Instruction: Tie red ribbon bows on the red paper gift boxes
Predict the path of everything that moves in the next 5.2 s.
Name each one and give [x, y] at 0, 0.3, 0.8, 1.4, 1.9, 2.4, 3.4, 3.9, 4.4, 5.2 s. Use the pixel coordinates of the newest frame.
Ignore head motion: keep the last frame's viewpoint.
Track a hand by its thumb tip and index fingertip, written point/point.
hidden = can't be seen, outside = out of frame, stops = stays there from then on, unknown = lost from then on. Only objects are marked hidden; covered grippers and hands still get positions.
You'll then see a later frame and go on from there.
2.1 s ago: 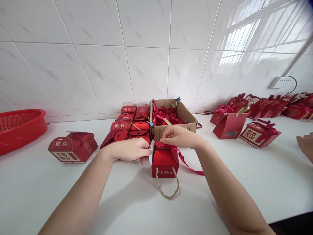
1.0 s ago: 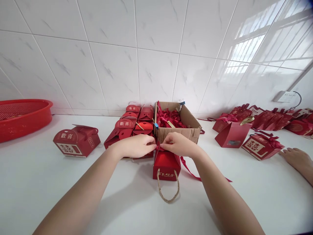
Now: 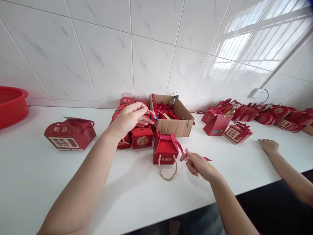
red satin ribbon: [169, 137] [167, 138] [165, 136] [162, 127] [166, 128] [182, 110] [179, 113] [174, 112] [170, 124] [171, 118]
left hand: [151, 109]/[150, 115] [149, 106]/[148, 112] [160, 106]/[161, 103] [158, 94]/[163, 93] [157, 89]/[157, 86] [182, 103]/[184, 100] [179, 105]/[177, 104] [177, 110]/[177, 115] [173, 113]/[162, 122] [173, 113]/[172, 110]
right hand: [185, 150]/[182, 162] [188, 152]/[188, 155] [186, 148]/[188, 152] [196, 105]/[195, 111] [194, 99]/[187, 103] [184, 103]/[177, 105] [183, 100]/[177, 104] [183, 100]/[179, 108] [176, 120]/[171, 124] [176, 114]/[172, 119]

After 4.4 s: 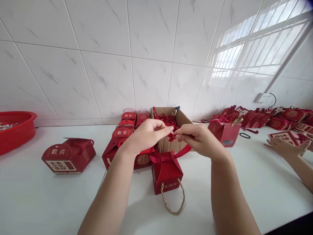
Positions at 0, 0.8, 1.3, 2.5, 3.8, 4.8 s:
red satin ribbon: [171, 142] [172, 134] [172, 129] [167, 165] [169, 169] [169, 172]
left hand: [174, 129]/[162, 139] [174, 128]/[173, 125] [162, 123]/[159, 110] [127, 166]/[129, 165] [161, 164]/[154, 165] [161, 164]/[157, 175]
right hand: [178, 136]/[173, 141] [177, 129]/[174, 135] [188, 117]/[183, 122] [222, 157]/[221, 148] [181, 158]/[186, 168] [177, 171]/[188, 178]

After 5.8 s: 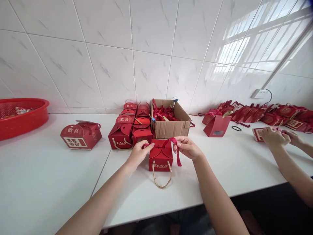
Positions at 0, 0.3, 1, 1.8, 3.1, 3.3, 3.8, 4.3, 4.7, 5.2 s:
red gift box with rope handle: [161, 157] [161, 157] [161, 157] [161, 157] [161, 157] [161, 157] [163, 163] [164, 162] [163, 164] [163, 164]
red satin ribbon: [164, 146] [166, 146] [172, 143] [168, 145] [170, 148] [169, 149] [164, 145] [168, 147] [165, 143] [163, 146]
left hand: [155, 143]/[146, 151] [156, 145]/[150, 148] [177, 136]/[167, 140] [175, 134]/[169, 140] [160, 146]/[151, 152] [159, 146]/[149, 152] [156, 148]/[155, 146] [168, 132]/[174, 135] [165, 143]/[162, 143] [162, 146]/[160, 146]
right hand: [178, 144]/[173, 143] [178, 143]/[174, 143] [175, 143]/[170, 139] [168, 143]/[168, 146] [173, 146]/[170, 147] [174, 151]/[169, 150] [169, 146]/[169, 145] [164, 146]/[167, 153] [165, 144]/[168, 135] [163, 147]/[164, 147]

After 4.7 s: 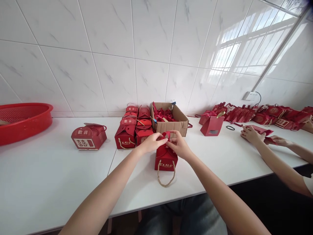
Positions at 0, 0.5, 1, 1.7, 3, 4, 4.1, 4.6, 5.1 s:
red gift box with rope handle: [166, 157] [166, 157] [166, 157] [166, 157] [166, 161] [166, 162] [165, 162] [164, 163] [163, 164]
red satin ribbon: [167, 140] [165, 143] [164, 144] [165, 146] [165, 149] [164, 149] [163, 150] [165, 151] [164, 152]
left hand: [167, 140]/[164, 141] [164, 143]/[162, 144] [165, 145]/[166, 144] [165, 144]/[166, 145] [164, 148]/[166, 148] [159, 145]/[162, 146] [159, 144]/[163, 143] [160, 148]/[164, 145] [158, 152]/[160, 149]
right hand: [166, 141]/[168, 134] [165, 144]/[166, 145] [165, 147]/[163, 146] [167, 147]/[166, 152] [174, 140]/[172, 141] [170, 150]/[163, 153] [170, 150]/[162, 155] [172, 153]/[165, 146] [171, 149]/[167, 144]

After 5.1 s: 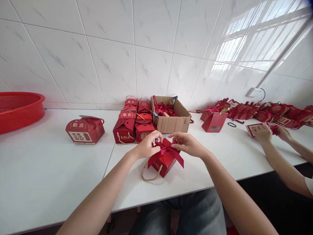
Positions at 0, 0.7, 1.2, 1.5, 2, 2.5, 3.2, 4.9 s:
left hand: [159, 147]/[161, 145] [159, 148]/[159, 149] [157, 146]/[157, 150] [161, 145]/[157, 148] [160, 143]/[155, 148] [167, 143]/[157, 145] [170, 150]/[155, 148] unknown
right hand: [172, 145]/[169, 140] [170, 149]/[165, 146] [164, 147]/[164, 149] [163, 149]/[163, 151] [165, 149]/[166, 153] [168, 139]/[167, 139] [170, 138]/[179, 134] [169, 140]/[179, 147]

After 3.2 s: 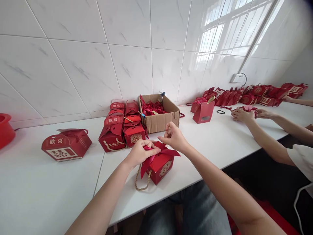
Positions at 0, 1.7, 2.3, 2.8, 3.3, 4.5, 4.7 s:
red satin ribbon: [158, 152] [158, 150] [157, 152] [159, 151] [153, 151] stops
right hand: [159, 138]/[168, 132] [159, 140]/[170, 145] [162, 138]/[173, 143] [163, 137]/[173, 144] [157, 146]/[156, 145] [156, 150]/[158, 153] [156, 150]/[159, 154]

